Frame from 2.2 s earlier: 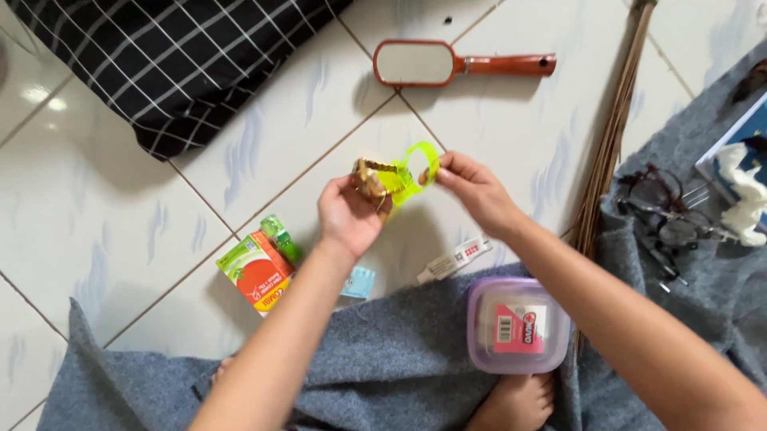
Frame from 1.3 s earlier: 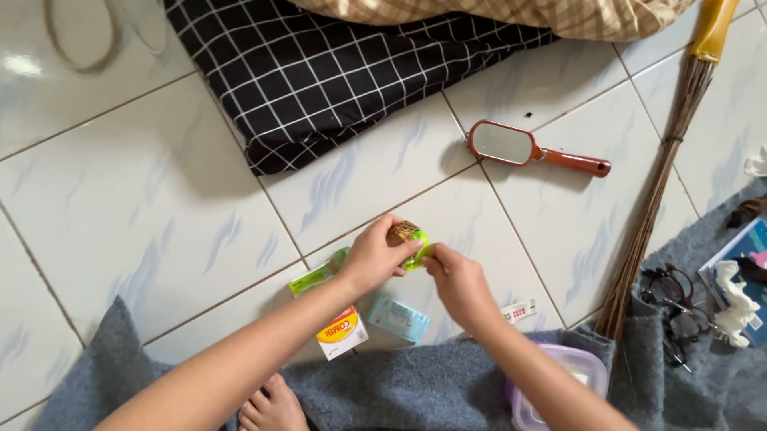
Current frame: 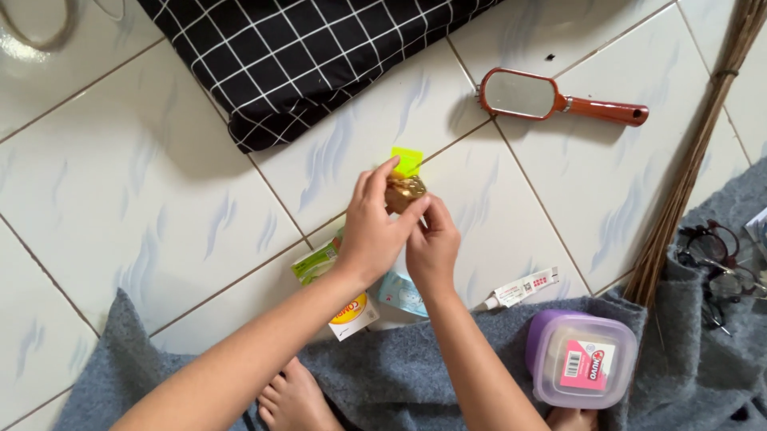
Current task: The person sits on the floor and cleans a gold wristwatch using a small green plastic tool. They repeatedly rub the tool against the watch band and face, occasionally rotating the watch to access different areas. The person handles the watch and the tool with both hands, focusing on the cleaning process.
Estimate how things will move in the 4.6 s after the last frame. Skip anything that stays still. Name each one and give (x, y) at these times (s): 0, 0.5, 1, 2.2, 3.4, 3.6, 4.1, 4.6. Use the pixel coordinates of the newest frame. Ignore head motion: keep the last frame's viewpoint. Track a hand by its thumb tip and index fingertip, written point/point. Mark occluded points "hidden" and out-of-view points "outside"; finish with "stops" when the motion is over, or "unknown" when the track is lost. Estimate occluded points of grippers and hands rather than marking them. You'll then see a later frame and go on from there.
gold wristwatch: (405, 192) (446, 207) (464, 188) (444, 206) (445, 200) (448, 198) (455, 206) (439, 206)
neon green plastic watch stand: (406, 163) (403, 173) (414, 183) (426, 198) stops
left hand: (424, 200)/(395, 161) (402, 179)/(402, 179) (406, 198)/(413, 168) (421, 184)/(423, 172) (410, 186)/(430, 160) stops
right hand: (408, 207)/(411, 192) (459, 209)/(450, 200) (477, 183)/(465, 171) (455, 210)/(446, 197) (461, 191)/(447, 180) (459, 184)/(442, 179) (481, 201)/(459, 183) (449, 215)/(442, 191)

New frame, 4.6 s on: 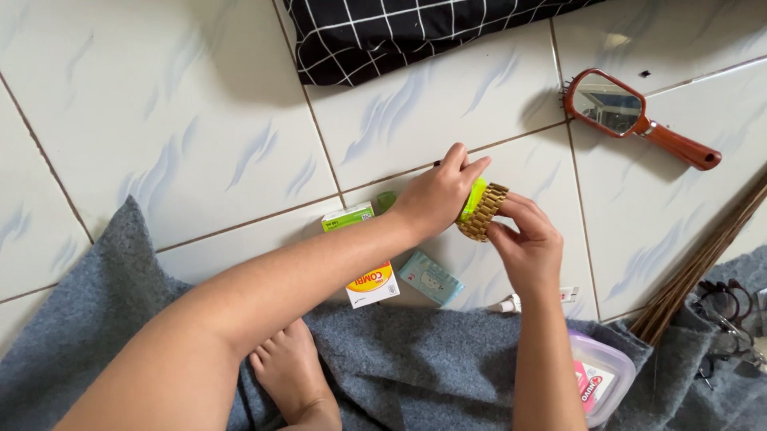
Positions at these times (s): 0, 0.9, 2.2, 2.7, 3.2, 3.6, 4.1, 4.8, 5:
gold wristwatch: (483, 212) (462, 201) (468, 214) (473, 222) (467, 221) (471, 217) (469, 213) (480, 218) (496, 226)
neon green plastic watch stand: (473, 198) (481, 200) (470, 209) (476, 212) (460, 226) (471, 229) (463, 247) (412, 239) (424, 239)
left hand: (462, 183)/(485, 159) (445, 196)/(483, 171) (453, 192)/(472, 184) (471, 227)/(505, 201) (470, 231)/(495, 202) (473, 225)/(495, 183) (469, 225)/(485, 192) (415, 234)/(406, 209) (427, 222)/(424, 207)
right hand: (490, 224)/(493, 197) (476, 218)/(484, 183) (460, 235)/(497, 207) (465, 230)/(494, 200) (461, 230)/(485, 201) (477, 223)/(500, 199) (474, 222)/(488, 202) (491, 210)/(489, 212) (508, 220)/(505, 214)

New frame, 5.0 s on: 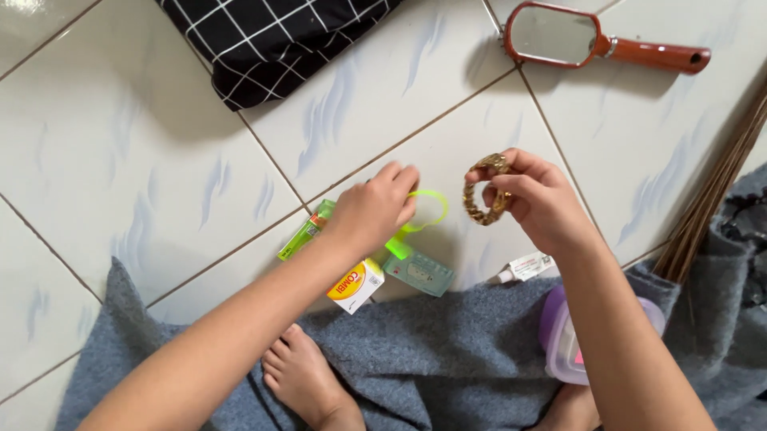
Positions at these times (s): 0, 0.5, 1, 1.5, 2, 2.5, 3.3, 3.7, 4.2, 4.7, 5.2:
gold wristwatch: (487, 189) (497, 169) (492, 166) (495, 179) (496, 183) (492, 205) (499, 159) (499, 161) (502, 165) (498, 168) (527, 171)
neon green plastic watch stand: (416, 220) (432, 174) (430, 163) (446, 135) (477, 138) (529, 183) (597, 165) (590, 158) (591, 170) (582, 176) (581, 178)
left hand: (415, 202)/(408, 188) (430, 170)/(433, 144) (438, 185)/(437, 145) (413, 101)/(429, 78) (417, 100)/(445, 75) (483, 162)/(517, 104) (470, 139)/(481, 116) (473, 168)/(489, 143) (477, 159)/(492, 142) (494, 183)/(476, 167) (534, 163)/(533, 170)
right hand: (499, 180)/(494, 174) (525, 167)/(510, 152) (514, 170)/(493, 143) (494, 154)/(486, 150) (516, 163)/(505, 124) (575, 217)/(544, 143) (611, 172)/(591, 165) (609, 163)/(579, 149) (611, 173)/(582, 164) (598, 181)/(572, 171) (592, 188)/(574, 171)

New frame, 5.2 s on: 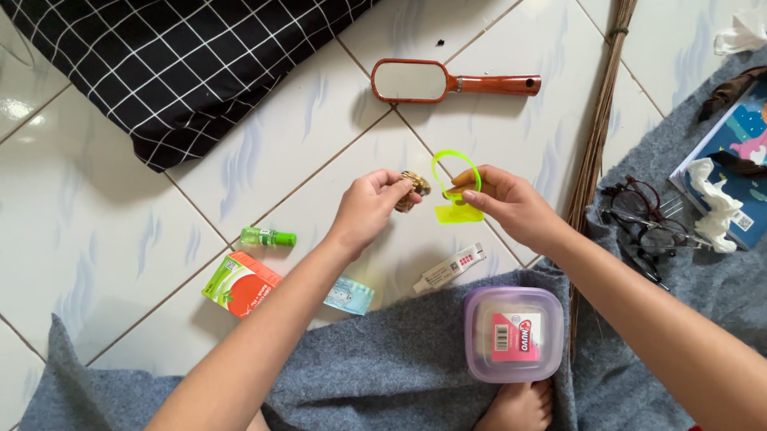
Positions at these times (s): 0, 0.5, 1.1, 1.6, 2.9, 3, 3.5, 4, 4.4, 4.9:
gold wristwatch: (411, 190) (418, 197) (423, 212) (417, 209) hidden hidden hidden (407, 214) (405, 218) (452, 216)
neon green plastic watch stand: (457, 189) (456, 186) (450, 190) (452, 194) (469, 211) (469, 212) (466, 208) (448, 185) stops
left hand: (410, 182)/(415, 189) (417, 205)/(423, 199) (418, 210)/(437, 199) (433, 223)/(436, 202) (451, 193)/(441, 191) (450, 193)/(441, 192) (447, 183)/(453, 175) (409, 220)/(405, 183) (406, 234)/(400, 212) (448, 251)/(457, 238)
right hand: (464, 194)/(453, 186) (466, 186)/(449, 172) (465, 199)/(448, 166) (465, 205)/(449, 168) (484, 218)/(470, 218) (485, 219)/(472, 221) (493, 224)/(471, 217) (463, 205)/(460, 198) (493, 190)/(498, 155) (485, 213)/(465, 225)

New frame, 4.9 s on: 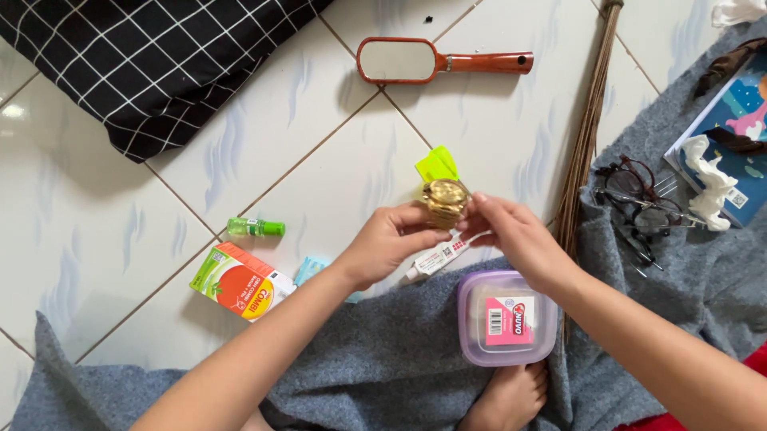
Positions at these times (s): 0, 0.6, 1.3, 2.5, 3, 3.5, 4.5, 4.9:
gold wristwatch: (445, 202) (476, 205) (455, 147) (452, 174) (460, 173) (450, 172) (461, 166) (470, 189)
neon green plastic watch stand: (436, 165) (436, 165) (436, 178) (435, 169) (449, 162) (451, 162) (444, 167) (442, 158)
left hand: (441, 239)/(451, 225) (455, 235)/(458, 207) (433, 179)/(425, 167) (437, 163)/(428, 162) (438, 167)/(433, 152) (441, 172)/(442, 142) (433, 165)/(434, 153) (435, 159)/(432, 148)
right hand: (479, 198)/(459, 211) (472, 221)/(477, 179) (447, 152)/(462, 124) (463, 194)/(442, 172) (461, 196)/(476, 159) (471, 188)/(460, 170) (473, 187)/(463, 148) (474, 210)/(473, 173)

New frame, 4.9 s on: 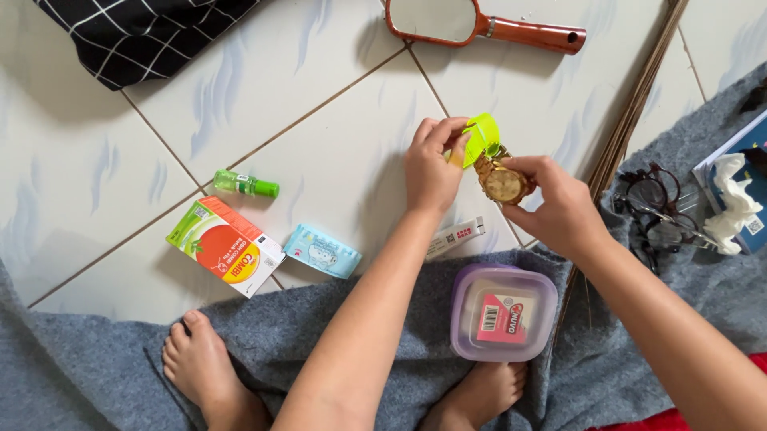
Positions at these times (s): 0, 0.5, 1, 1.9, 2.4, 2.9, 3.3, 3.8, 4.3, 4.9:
gold wristwatch: (502, 180) (500, 155) (494, 161) (491, 165) (491, 164) (487, 172) (500, 158) (504, 158) (504, 155) (483, 156)
neon green plastic watch stand: (478, 139) (475, 148) (469, 143) (473, 155) (500, 160) (488, 156) (492, 140) (497, 145) (493, 147) (482, 135)
left hand: (468, 137)/(467, 123) (476, 157)/(481, 126) (458, 149)/(470, 120) (465, 152)/(485, 129) (469, 153)/(474, 143) (475, 149)/(496, 137) (475, 133)/(487, 122) (482, 134)/(488, 132) (478, 136)/(488, 132) (473, 138)/(482, 124)
right hand: (501, 204)/(511, 162) (489, 173)/(519, 144) (498, 173)/(512, 144) (510, 156)/(497, 142) (501, 148)/(498, 129) (515, 166)/(515, 141) (517, 160)/(528, 141) (524, 138)/(531, 120) (517, 128)/(521, 113) (500, 153)/(507, 133)

